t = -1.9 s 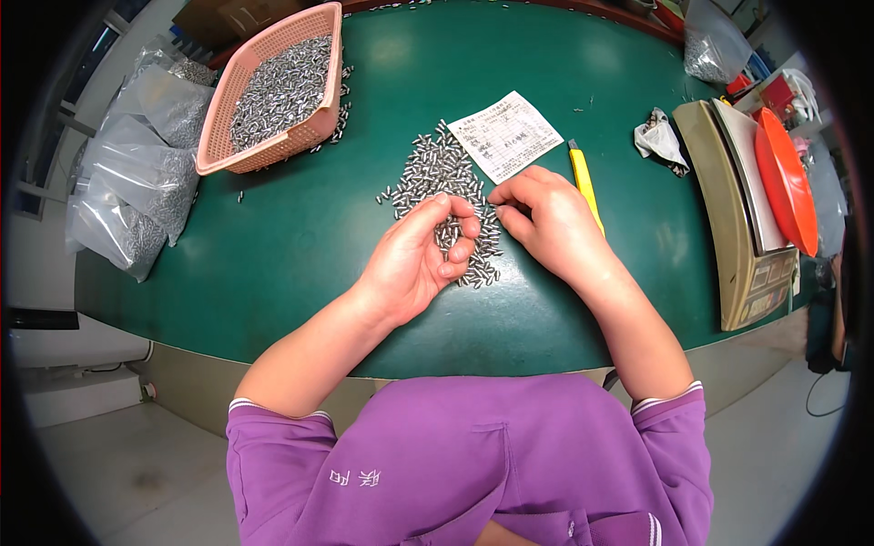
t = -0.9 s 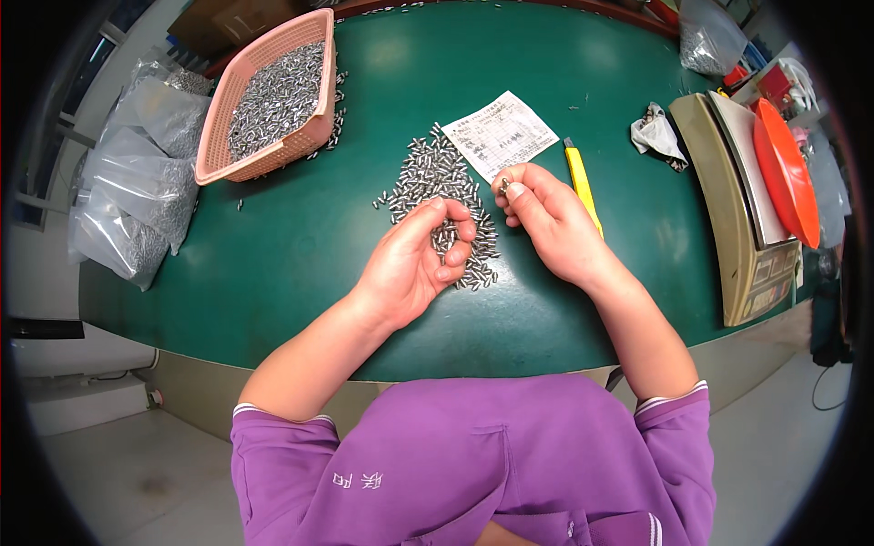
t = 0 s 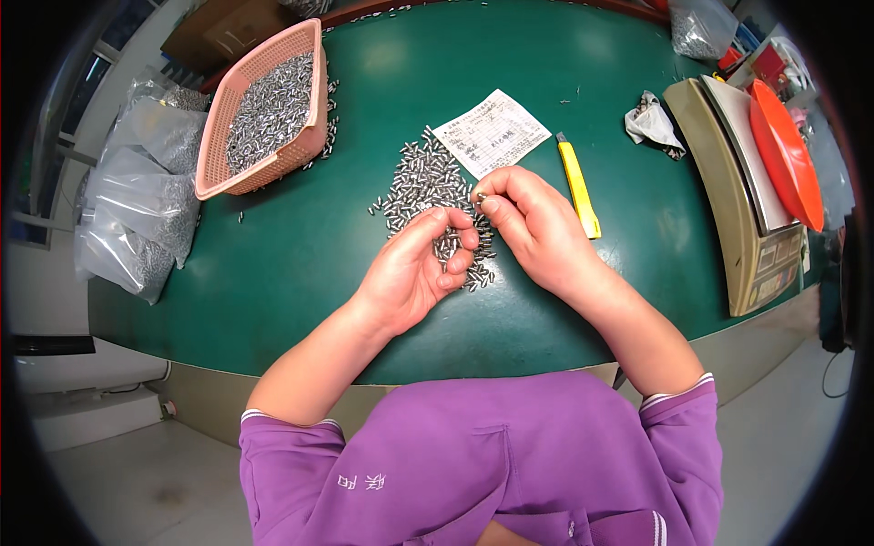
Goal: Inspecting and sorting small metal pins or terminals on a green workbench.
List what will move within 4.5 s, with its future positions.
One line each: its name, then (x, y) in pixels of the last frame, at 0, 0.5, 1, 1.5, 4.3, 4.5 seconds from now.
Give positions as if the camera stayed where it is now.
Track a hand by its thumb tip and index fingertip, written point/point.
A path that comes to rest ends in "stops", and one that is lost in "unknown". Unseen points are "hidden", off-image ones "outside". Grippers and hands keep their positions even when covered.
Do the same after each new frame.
pinch of small metal pins: (479, 198) (473, 207) (468, 221) hidden hidden hidden
right hand: (489, 202)/(487, 193) (487, 212)/(487, 198) (475, 226)/(477, 210) (507, 219)/(498, 208) (505, 224)/(498, 213) (500, 228)/(493, 216)

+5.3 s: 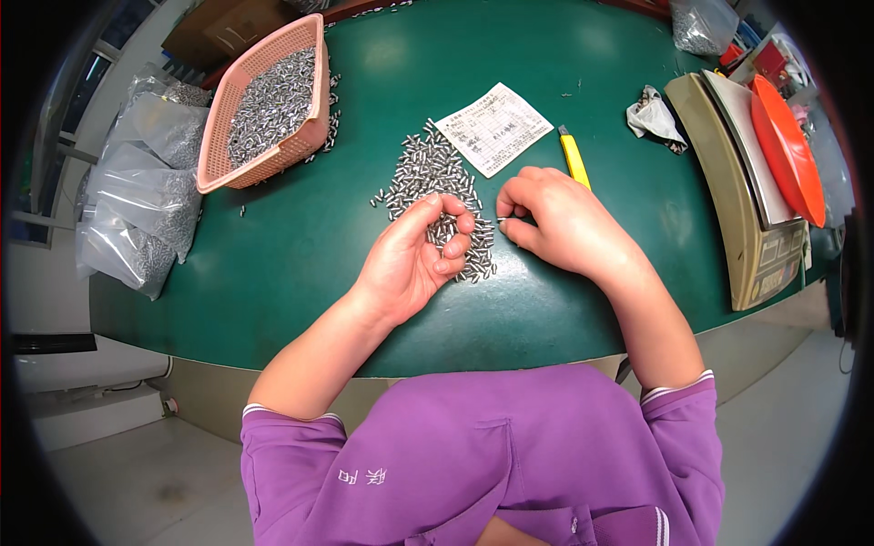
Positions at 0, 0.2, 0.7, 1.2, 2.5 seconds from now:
pinch of small metal pins: (501, 220) (497, 210) (504, 178) (501, 171) hidden
right hand: (517, 223)/(520, 213) (512, 212)/(513, 203) (512, 171)/(496, 188) (507, 174)/(496, 178) (520, 240)/(515, 226)

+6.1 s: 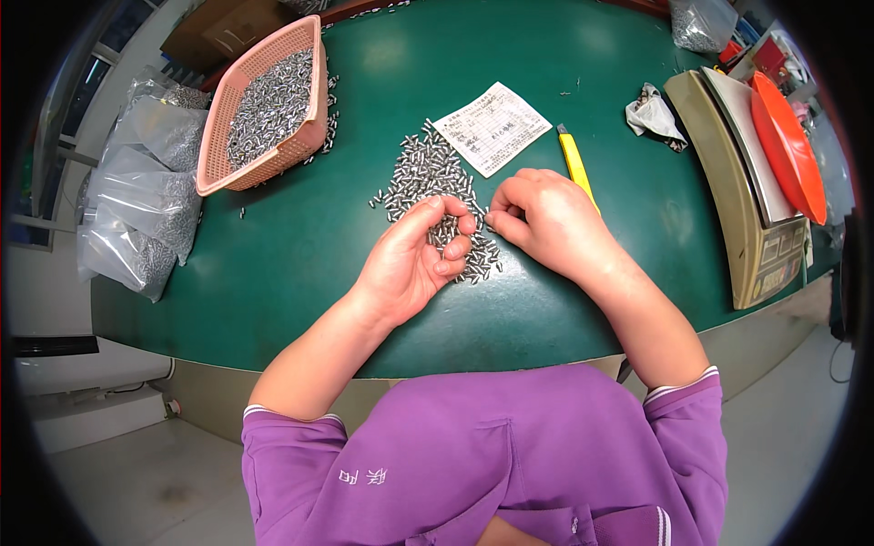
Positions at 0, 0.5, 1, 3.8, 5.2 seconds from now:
right hand: (505, 216)/(511, 209) (523, 184)/(505, 169) (513, 204)/(507, 192) (516, 211)/(508, 198) (505, 217)/(496, 207)

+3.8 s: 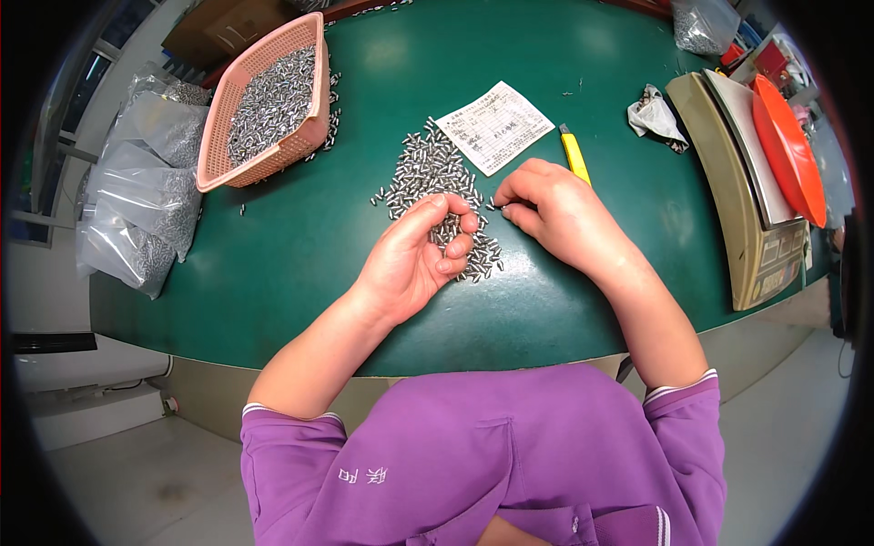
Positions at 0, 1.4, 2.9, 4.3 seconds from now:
pinch of small metal pins: hidden hidden (503, 215) (476, 212)
right hand: (517, 210)/(510, 196) (506, 216)/(498, 206) (517, 222)/(524, 210) (479, 219)/(469, 216)

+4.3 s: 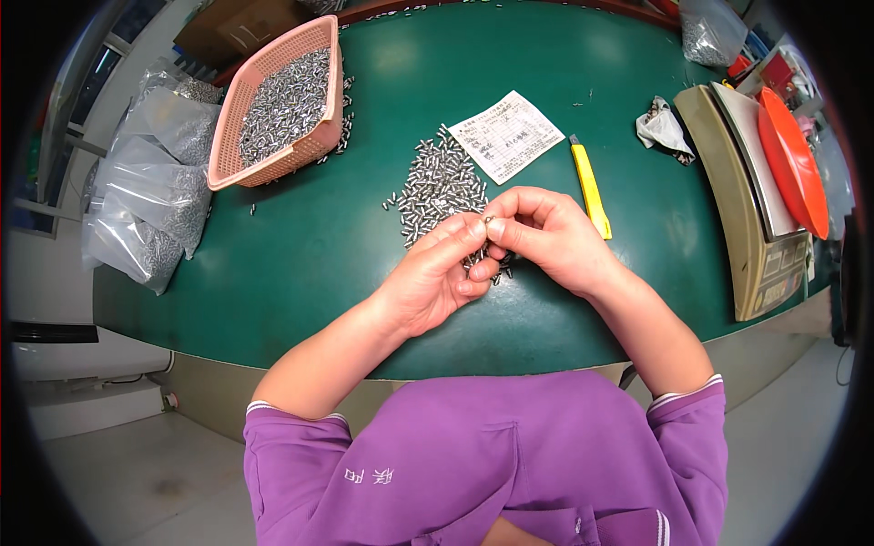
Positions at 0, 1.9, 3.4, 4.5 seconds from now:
left hand: (477, 219)/(492, 229) (440, 196)/(468, 215) (444, 199)/(468, 216) (447, 201)/(470, 218)
right hand: (490, 227)/(480, 223) (523, 218)/(517, 209) (514, 206)/(521, 202) (507, 206)/(516, 201)

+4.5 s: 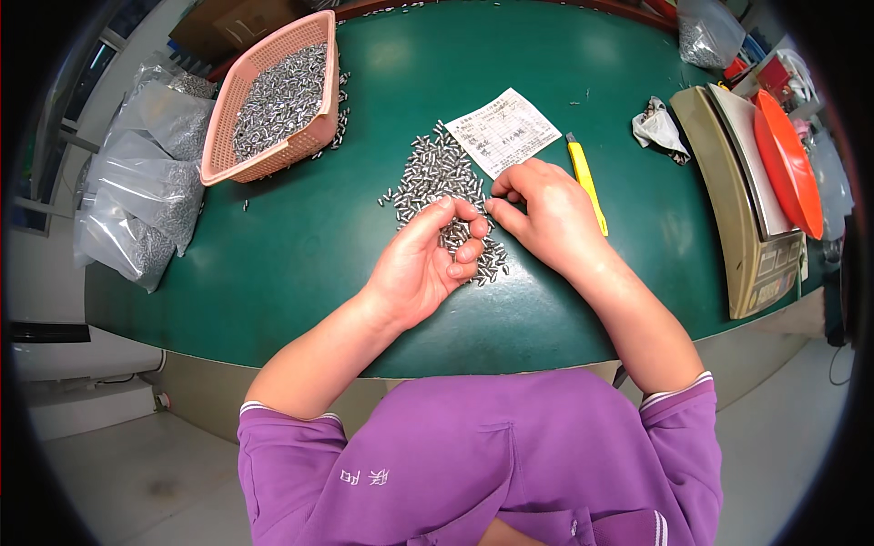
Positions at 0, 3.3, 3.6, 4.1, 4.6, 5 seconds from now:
pinch of small metal pins: hidden hidden hidden (494, 221) (491, 199) (489, 203)
right hand: (503, 203)/(512, 198) (511, 219)/(510, 207) (510, 223)/(508, 212) (511, 225)/(512, 215) (500, 199)/(501, 200) (499, 196)/(491, 204)

